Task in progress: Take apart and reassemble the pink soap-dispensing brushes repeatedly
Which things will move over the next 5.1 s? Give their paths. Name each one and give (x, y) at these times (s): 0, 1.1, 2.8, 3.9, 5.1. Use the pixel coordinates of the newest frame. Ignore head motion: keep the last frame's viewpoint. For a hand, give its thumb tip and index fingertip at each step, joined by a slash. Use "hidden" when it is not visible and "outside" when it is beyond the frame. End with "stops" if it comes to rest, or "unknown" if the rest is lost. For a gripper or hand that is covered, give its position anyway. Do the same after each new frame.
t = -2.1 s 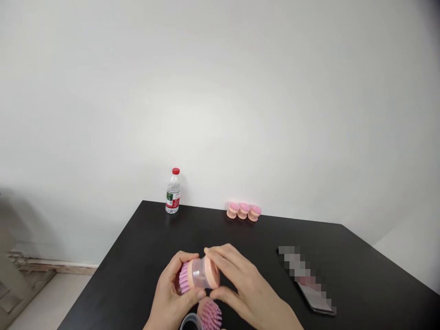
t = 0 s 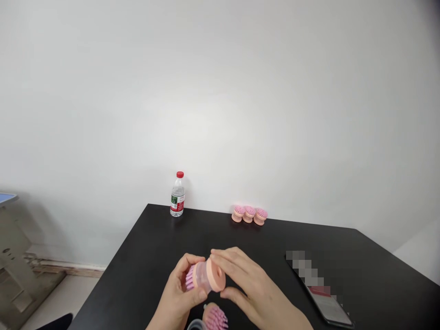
pink soap-dispensing brush: (205, 277) (201, 273) (226, 213) stops
pink bristle brush head: (215, 317) (215, 317) (215, 317) (223, 278) (229, 300)
clear plastic brush reservoir: (197, 326) (197, 326) hidden (198, 287) (209, 297)
left hand: (207, 292)/(205, 266) (209, 289)/(200, 260) (194, 261)/(189, 248) (205, 303)/(196, 282) (224, 324)/(216, 292)
right hand: (224, 289)/(208, 268) (212, 283)/(207, 267) (229, 214)/(231, 211) (219, 281)/(213, 263) (224, 322)/(222, 287)

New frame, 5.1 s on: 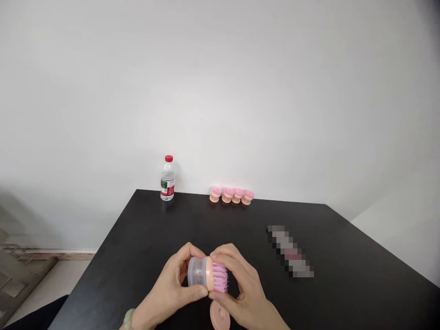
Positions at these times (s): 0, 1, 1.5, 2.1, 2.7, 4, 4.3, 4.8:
pink bristle brush head: (217, 276) (212, 262) (210, 262) (213, 263) (212, 261) (187, 252) (181, 256) (189, 259)
clear plastic brush reservoir: (197, 272) (194, 263) (194, 264) (196, 263) (195, 263) (198, 260) (198, 259) (203, 262)
peach brush cap: (220, 316) (220, 316) (220, 316) (220, 316) (220, 316) (222, 324) (229, 267) (216, 269)
left hand: (212, 292)/(205, 266) (208, 275)/(202, 256) (207, 276)/(201, 256) (209, 275)/(202, 257) (208, 279)/(199, 254) (202, 263)/(189, 239) (196, 262)/(190, 241) (202, 276)/(196, 249)
right hand: (212, 291)/(211, 262) (213, 277)/(212, 243) (221, 293)/(215, 237) (212, 279)/(208, 246) (206, 284)/(208, 242) outside/(205, 315) (214, 278)/(217, 252) (201, 298)/(205, 249)

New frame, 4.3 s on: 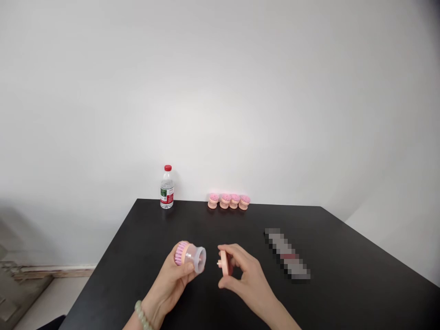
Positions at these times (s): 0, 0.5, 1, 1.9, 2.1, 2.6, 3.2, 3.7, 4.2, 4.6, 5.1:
clear plastic brush reservoir: (197, 258) (202, 261) (199, 264) (186, 257) (186, 257) (186, 258) (189, 257) (191, 257) stops
peach brush cap: (224, 263) (213, 264) (247, 269) (197, 255) (197, 256) (199, 258) (199, 256) (202, 254) stops
left hand: (196, 261)/(190, 244) (201, 273)/(195, 251) (197, 275)/(195, 253) (188, 270)/(188, 249) (190, 270)/(189, 250) (187, 263)/(192, 251) (191, 260)/(195, 252) (200, 267)/(194, 249) (196, 261)/(193, 248) (196, 259)/(192, 246) (190, 249)/(193, 244)
right hand: (212, 276)/(215, 252) (200, 292)/(203, 249) (253, 293)/(244, 247) (190, 271)/(185, 246) (192, 271)/(185, 249) (198, 267)/(184, 250) (203, 264)/(188, 245) (191, 265)/(201, 250) (193, 280)/(198, 231) (200, 279)/(199, 232) (203, 268)/(193, 238)

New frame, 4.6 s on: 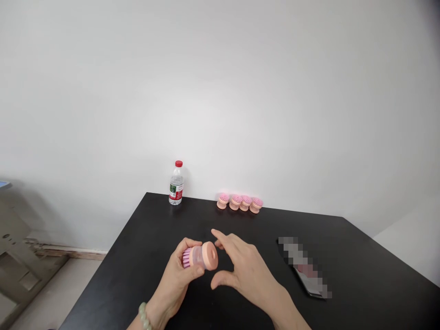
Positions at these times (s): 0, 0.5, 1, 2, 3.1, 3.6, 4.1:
pink bristle brush head: (188, 258) (189, 257) (189, 258) (208, 222) (209, 195) stops
clear plastic brush reservoir: (197, 257) (200, 257) (199, 258) (207, 230) (208, 200) stops
peach brush cap: (210, 256) (212, 257) (211, 258) (206, 235) (208, 203) stops
pink bristle brush head: (256, 203) (256, 203) (256, 203) (256, 203) (256, 203) (259, 202) (258, 214)
clear plastic brush reservoir: (255, 207) (255, 207) (255, 207) (255, 207) (255, 207) (257, 207) (251, 216)
peach brush cap: (254, 210) (254, 210) (254, 210) (254, 210) (254, 210) (255, 209) (245, 218)
left hand: (206, 266)/(201, 249) (200, 254)/(203, 247) (202, 257)/(201, 246) (198, 251)/(186, 233) (198, 248)/(191, 234) unknown
right hand: (208, 286)/(210, 234) (212, 274)/(203, 241) (210, 275)/(204, 256) (204, 231)/(206, 223) (223, 207)/(226, 204) (257, 200)/(262, 199) (246, 213)/(255, 209)

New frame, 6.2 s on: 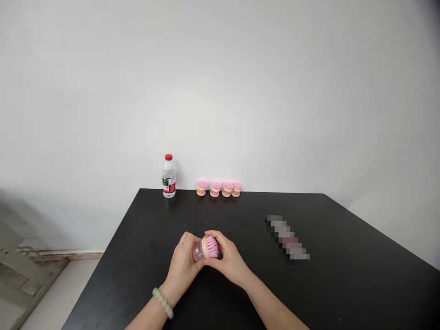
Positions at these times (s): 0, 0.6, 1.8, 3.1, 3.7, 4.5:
pink bristle brush head: (210, 247) (212, 247) (234, 227) (230, 227) stops
clear plastic brush reservoir: (199, 250) (200, 251) (205, 266) (203, 245) (199, 244) (194, 240)
peach brush cap: hidden (195, 253) (202, 281) (212, 244) (212, 253) (247, 225)
left hand: (208, 255)/(203, 249) (208, 255)/(203, 247) (204, 277)/(211, 261) (210, 252)/(207, 236) (200, 234)/(200, 245) (200, 244)/(196, 229)
right hand: (206, 263)/(205, 235) (206, 264)/(207, 232) (229, 235)/(230, 223) (208, 248)/(205, 244) (207, 259)/(206, 248) (243, 228)/(250, 229)

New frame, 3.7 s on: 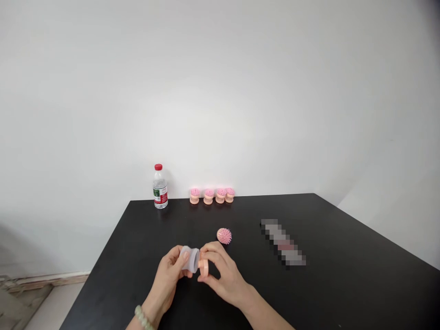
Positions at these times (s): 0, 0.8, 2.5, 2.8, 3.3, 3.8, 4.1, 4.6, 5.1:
clear plastic brush reservoir: (190, 259) (186, 254) (211, 238) stops
peach brush cap: (204, 268) (240, 232) hidden (234, 241) stops
pink soap-dispensing brush: (230, 195) (230, 195) (230, 195) (230, 195) (229, 194) (233, 193) (191, 257) (188, 267) (189, 272)
left hand: (190, 248)/(192, 260) (192, 259)/(188, 242) (192, 272)/(182, 241) (178, 266)/(174, 242) (176, 255)/(173, 240) (178, 257)/(176, 242) (193, 271)/(185, 251) (180, 271)/(182, 272) (185, 274)/(182, 274)
right hand: (199, 275)/(197, 263) (237, 236)/(244, 236) unknown

